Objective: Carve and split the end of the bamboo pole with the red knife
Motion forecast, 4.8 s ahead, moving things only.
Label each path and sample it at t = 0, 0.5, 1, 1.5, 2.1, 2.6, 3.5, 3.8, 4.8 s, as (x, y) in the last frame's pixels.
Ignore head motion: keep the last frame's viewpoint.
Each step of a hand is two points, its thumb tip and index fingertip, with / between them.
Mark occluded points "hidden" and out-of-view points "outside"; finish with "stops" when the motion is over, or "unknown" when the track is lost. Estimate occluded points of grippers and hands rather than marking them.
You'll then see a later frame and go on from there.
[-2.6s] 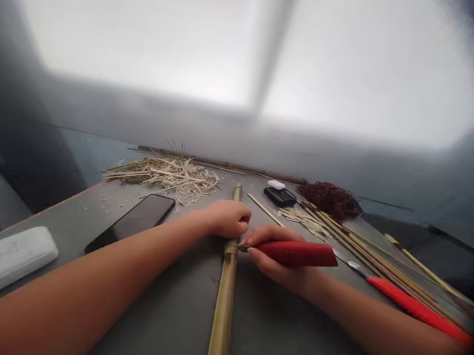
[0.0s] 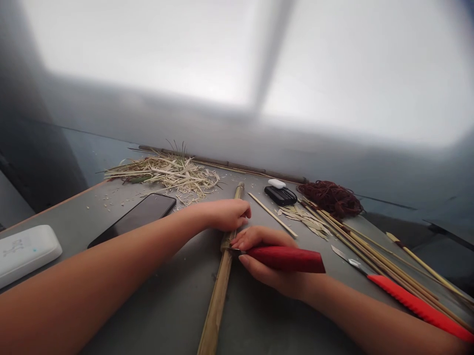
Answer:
carving knife with dark red handle: (281, 258) (282, 255) (280, 246) (277, 242) (281, 259) (277, 241) (285, 249) stops
right hand: (241, 259)/(241, 254) (241, 256)/(241, 252) (240, 251)/(240, 249) (239, 250)/(241, 249) (240, 258)/(240, 257) (239, 249)/(240, 246) (246, 246)/(246, 244) (244, 252)/(243, 248) (248, 249)/(246, 249)

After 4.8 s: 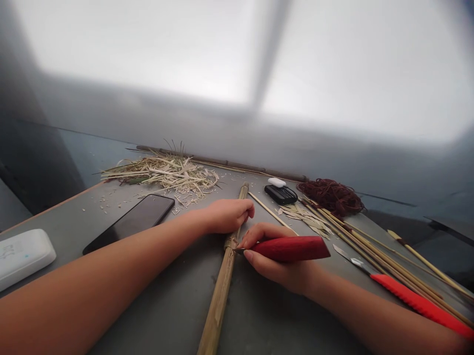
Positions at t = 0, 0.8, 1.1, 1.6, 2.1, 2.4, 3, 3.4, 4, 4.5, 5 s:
thick bamboo pole: (227, 266) (228, 269) (226, 267) (235, 265) (247, 258) (254, 253) (265, 221) (256, 234) (252, 236) (237, 252) (235, 251)
carving knife with dark red handle: (286, 248) (294, 316) (289, 338) (299, 311) (300, 322) (301, 285) (310, 261) (308, 256) (304, 254) (296, 263) (300, 262)
left hand: (247, 216)/(250, 219) (250, 214)/(253, 218) (246, 211)/(250, 216) (238, 207)/(235, 209) unknown
right hand: (248, 251)/(246, 250) (249, 278)/(255, 291) (242, 280)/(250, 294) (253, 280)/(247, 278) (263, 301)/(249, 287) (259, 261)/(253, 262) (277, 238)/(265, 226) (264, 231)/(263, 225) (264, 233)/(266, 223) (252, 249)/(252, 250) (251, 245)/(254, 252)

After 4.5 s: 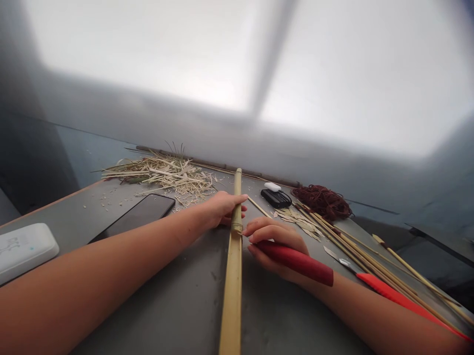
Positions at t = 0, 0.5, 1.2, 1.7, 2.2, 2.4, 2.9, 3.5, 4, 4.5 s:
thick bamboo pole: (235, 251) (233, 250) (223, 262) (236, 269) stops
carving knife with dark red handle: (291, 258) (296, 257) (281, 254) (284, 246) (284, 241) (281, 241) (275, 235) (284, 238) (281, 241) (276, 245)
left hand: (247, 196)/(241, 202) (242, 188)/(248, 199) (239, 210)/(231, 200) (246, 214)/(244, 214) (247, 214)/(245, 216) (246, 211)/(242, 218) (246, 215)/(243, 223) (245, 220)/(246, 215) (244, 219)/(243, 217) (243, 220)/(242, 219)
right hand: (251, 247)/(251, 247) (251, 242)/(255, 247) (239, 258)/(243, 254) (244, 249)/(247, 251) (246, 247)/(249, 250) (242, 251)/(245, 251) (240, 250)/(244, 249) (246, 250)/(252, 249) (244, 255)/(246, 255) (240, 256)/(243, 258)

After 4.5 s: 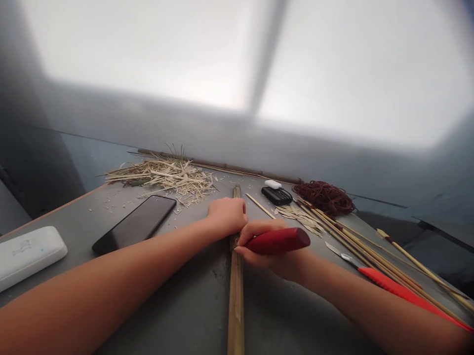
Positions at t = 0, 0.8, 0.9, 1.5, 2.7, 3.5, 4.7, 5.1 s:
carving knife with dark red handle: (274, 242) (277, 240) (275, 238) (276, 229) (272, 236) (282, 232) (280, 231) (274, 238)
right hand: (239, 253)/(242, 255) (241, 251)/(242, 253) (240, 251)/(242, 252) (242, 245)/(245, 243) (238, 250)/(243, 250) (247, 248)/(251, 246) (245, 248)/(250, 247) (241, 251)/(245, 254)

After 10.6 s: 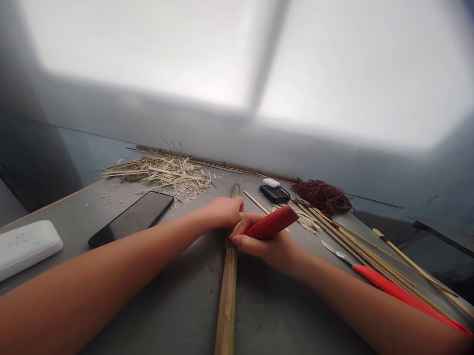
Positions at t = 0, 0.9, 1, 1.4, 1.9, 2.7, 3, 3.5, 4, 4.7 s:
carving knife with dark red handle: (267, 226) (268, 225) (272, 225) (258, 228) (273, 225) (258, 228) (266, 225) (258, 227) (264, 218) (266, 220)

